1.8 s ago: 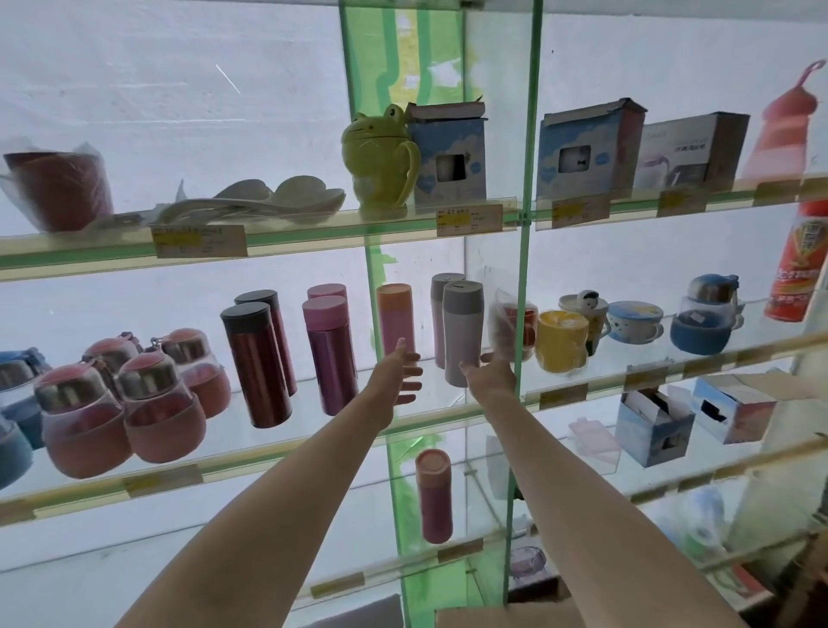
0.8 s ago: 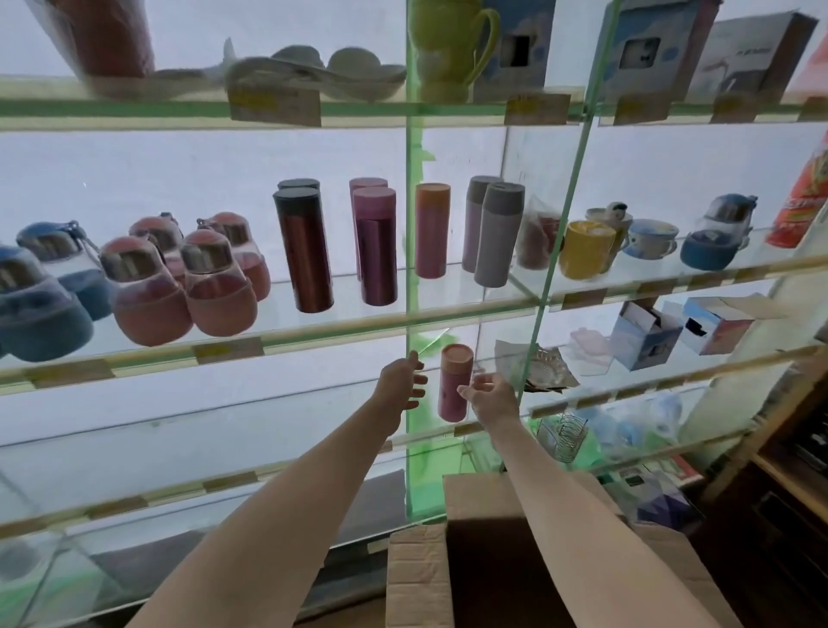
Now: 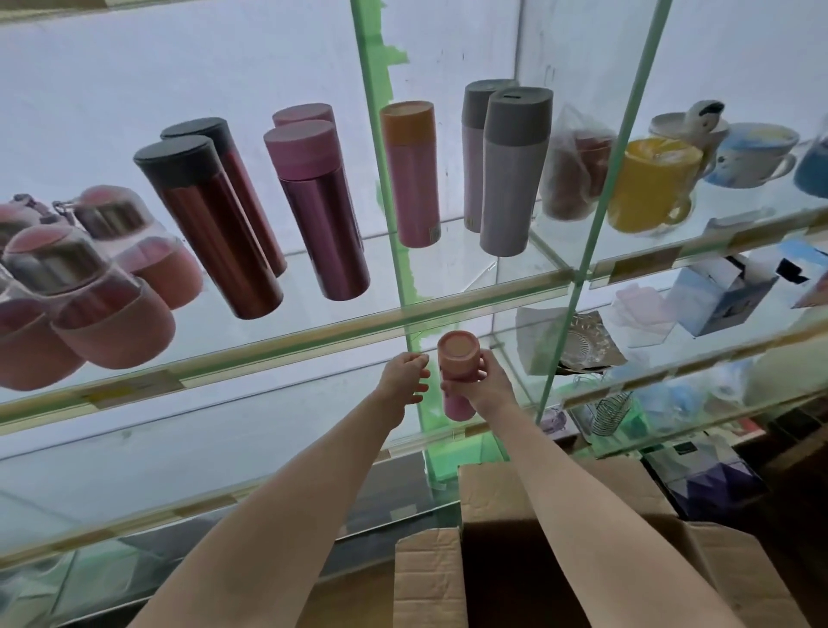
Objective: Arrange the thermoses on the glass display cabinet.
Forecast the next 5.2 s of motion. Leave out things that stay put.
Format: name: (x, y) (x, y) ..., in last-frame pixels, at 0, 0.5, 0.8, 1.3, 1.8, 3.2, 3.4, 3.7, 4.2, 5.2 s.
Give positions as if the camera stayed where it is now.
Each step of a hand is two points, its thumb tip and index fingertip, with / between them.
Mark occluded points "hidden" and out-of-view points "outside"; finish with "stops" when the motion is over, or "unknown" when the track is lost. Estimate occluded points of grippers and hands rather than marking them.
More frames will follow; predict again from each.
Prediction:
pink thermos with peach lid: (459, 374) (452, 402) (429, 423) (414, 267) (433, 200) hidden (424, 204) stops
left hand: (426, 359)/(430, 363) (403, 374)/(409, 379) (376, 371)/(390, 374) (310, 208)/(353, 238) (366, 140)/(397, 154) unknown
right hand: (440, 391)/(462, 361) (428, 416)/(458, 376) (401, 417)/(434, 377) (371, 254)/(447, 214) (399, 189)/(440, 163) unknown

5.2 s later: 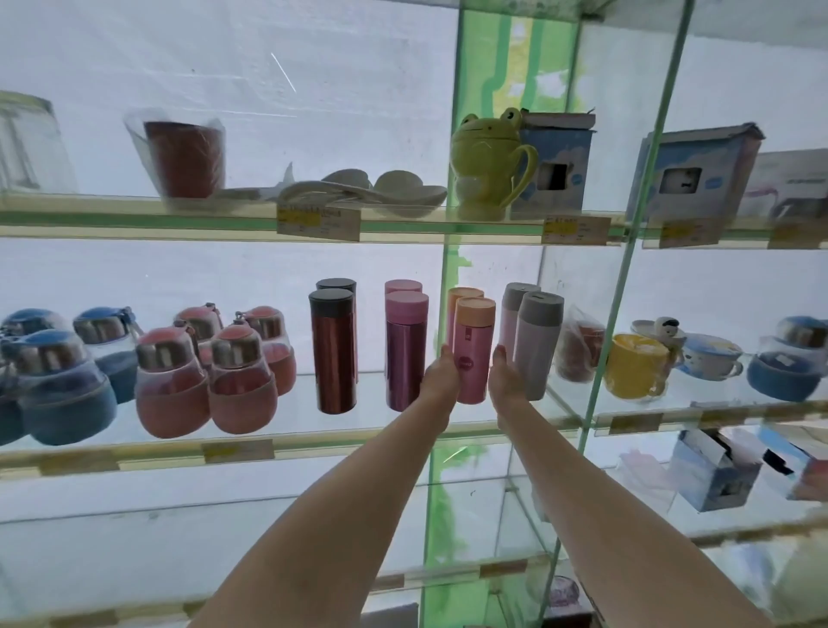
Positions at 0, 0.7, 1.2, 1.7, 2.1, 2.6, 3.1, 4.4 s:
left hand: (443, 344)/(462, 361) (261, 389)/(282, 395) (60, 366)/(85, 365) outside outside outside outside outside
right hand: (501, 346)/(486, 357) (334, 384)/(326, 400) (132, 347)/(139, 344) outside outside outside outside outside

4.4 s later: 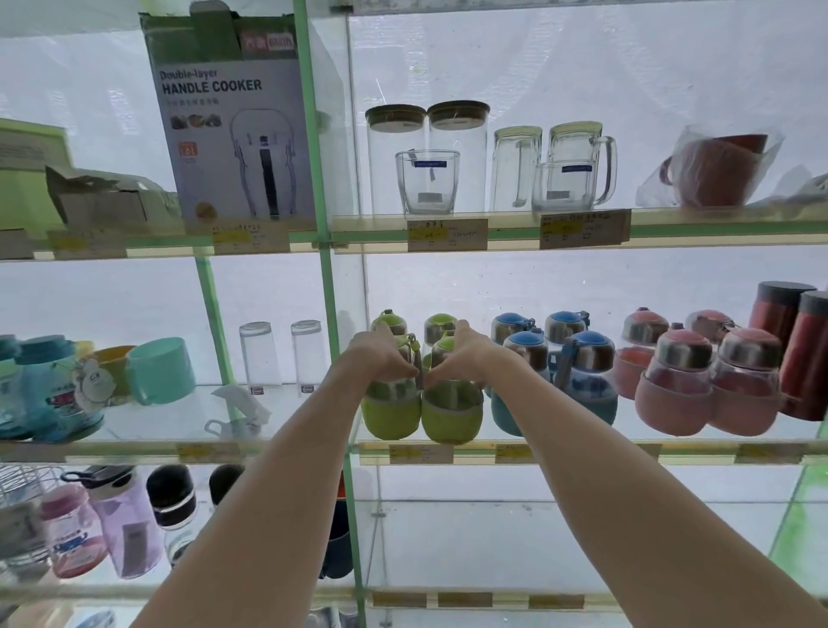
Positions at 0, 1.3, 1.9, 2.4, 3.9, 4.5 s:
left hand: (419, 372)/(383, 337) (413, 378)/(378, 336) (413, 376)/(380, 340) (414, 381)/(380, 343) (404, 327)/(394, 329) (403, 325)/(393, 324)
right hand: (419, 384)/(452, 332) (417, 381)/(453, 331) (424, 384)/(459, 335) (421, 390)/(459, 338) (428, 326)/(444, 324) (418, 337)/(445, 327)

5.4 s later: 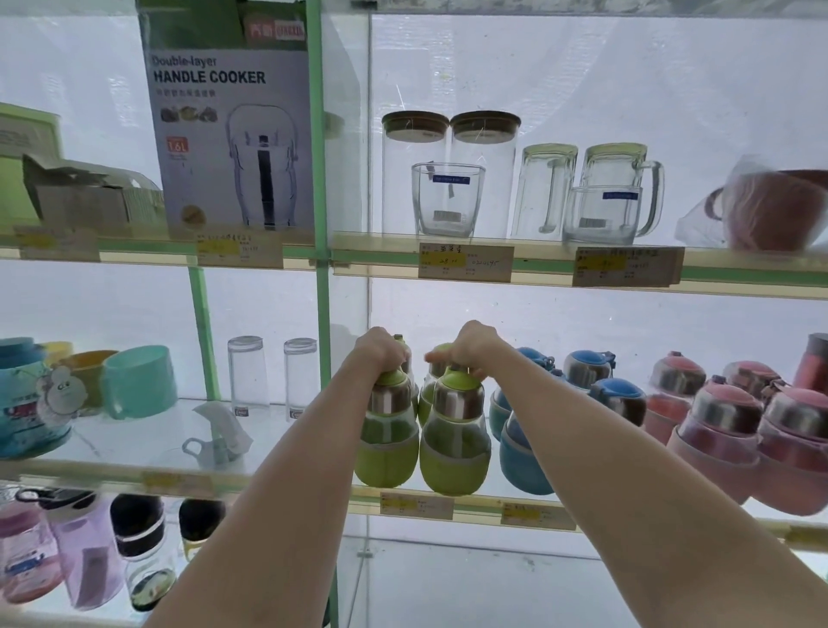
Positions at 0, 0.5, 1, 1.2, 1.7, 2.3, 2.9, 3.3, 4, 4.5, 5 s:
green round bottle with steel cap: (437, 378) (442, 375) (441, 374) (440, 374) (440, 374) (440, 374) (441, 374) (458, 368) stops
blue round bottle with steel cap: (516, 388) (516, 388) (516, 388) (516, 388) (516, 388) (516, 388) (516, 388) (516, 388) (516, 388) (540, 374) (545, 372)
left hand: (405, 357)/(397, 354) (407, 355)/(397, 350) (409, 353)/(400, 349) (410, 355)/(399, 351) (403, 353)/(394, 347) (405, 353)/(395, 351) (403, 341)/(391, 324) (419, 327)/(419, 321) (541, 356)/(534, 343) (538, 360)/(537, 350) (556, 359)/(523, 364)
right hand: (425, 356)/(453, 364) (427, 358)/(454, 358) (442, 363)/(455, 358) (440, 359)/(450, 351) (437, 361)/(452, 357) (436, 359)/(455, 350) (442, 359)/(447, 363) (485, 328)/(493, 330) (606, 368)/(613, 362) (563, 365)/(597, 369) (583, 370)/(596, 360)

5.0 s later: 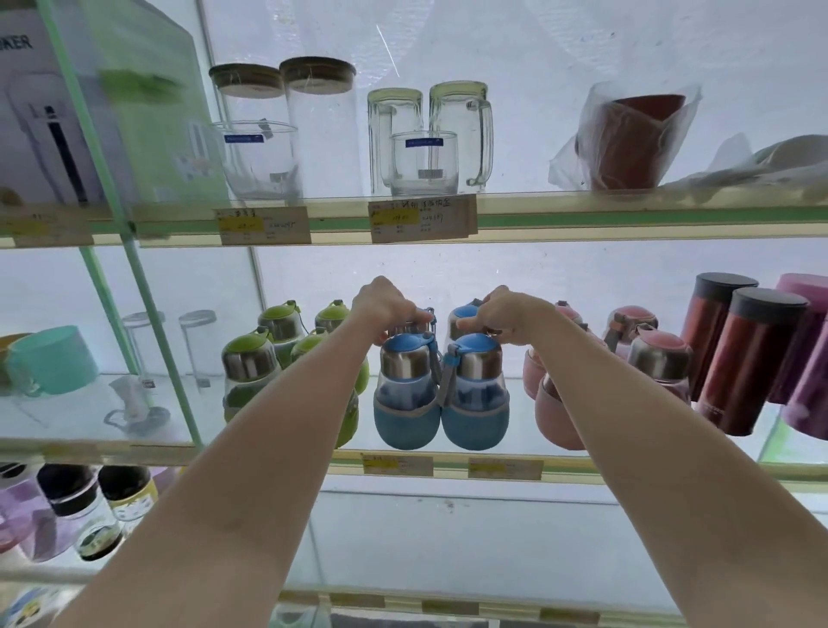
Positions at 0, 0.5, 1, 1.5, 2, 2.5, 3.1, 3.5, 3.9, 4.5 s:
left hand: (433, 316)/(406, 323) (425, 325)/(396, 325) (424, 327)/(404, 319) (424, 335)/(409, 317) (428, 322)/(403, 301) (415, 354)/(410, 336) (404, 343)/(400, 333) (422, 337)/(400, 337) (417, 361)/(416, 341) (419, 376)/(397, 326)
right hand: (456, 325)/(480, 315) (454, 325)/(473, 325) (456, 322)/(472, 323) (459, 324)/(474, 320) (459, 320)/(479, 321) (460, 321)/(480, 320) (457, 320)/(478, 324) (466, 330)/(479, 340) (466, 352)/(469, 340) (431, 365)/(492, 321)

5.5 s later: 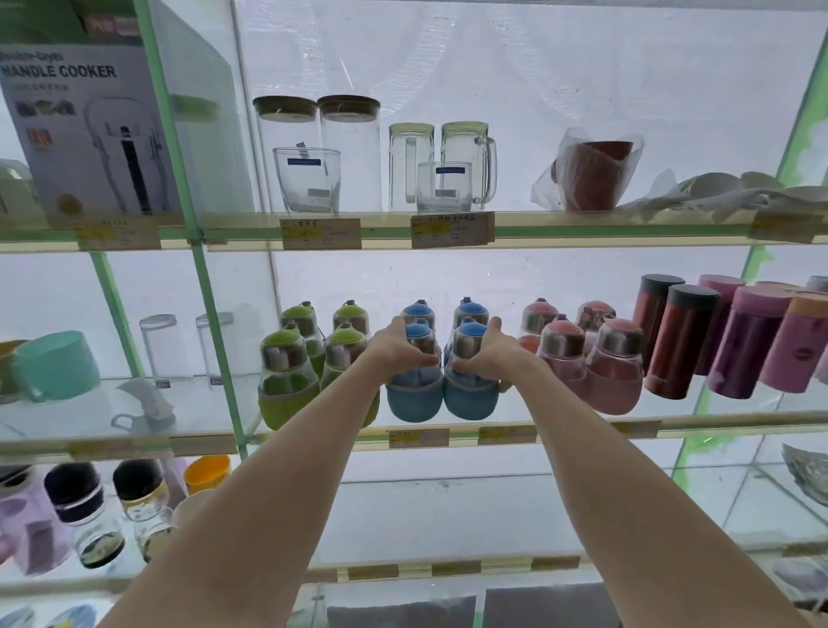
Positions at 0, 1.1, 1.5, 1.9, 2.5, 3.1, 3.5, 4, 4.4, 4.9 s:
left hand: (438, 359)/(410, 327) (443, 363)/(407, 329) (453, 327)/(424, 342) (405, 295)/(397, 320) (422, 313)/(424, 329) (418, 307)/(416, 322) (418, 307)/(419, 319) (421, 305)/(420, 316) (419, 306)/(419, 320) (421, 305)/(414, 322)
right hand: (450, 365)/(490, 320) (457, 372)/(485, 325) (458, 326)/(486, 337) (485, 290)/(486, 327) (477, 318)/(483, 341) (466, 313)/(475, 311) (468, 326)/(474, 317) (469, 316)/(468, 318) stops

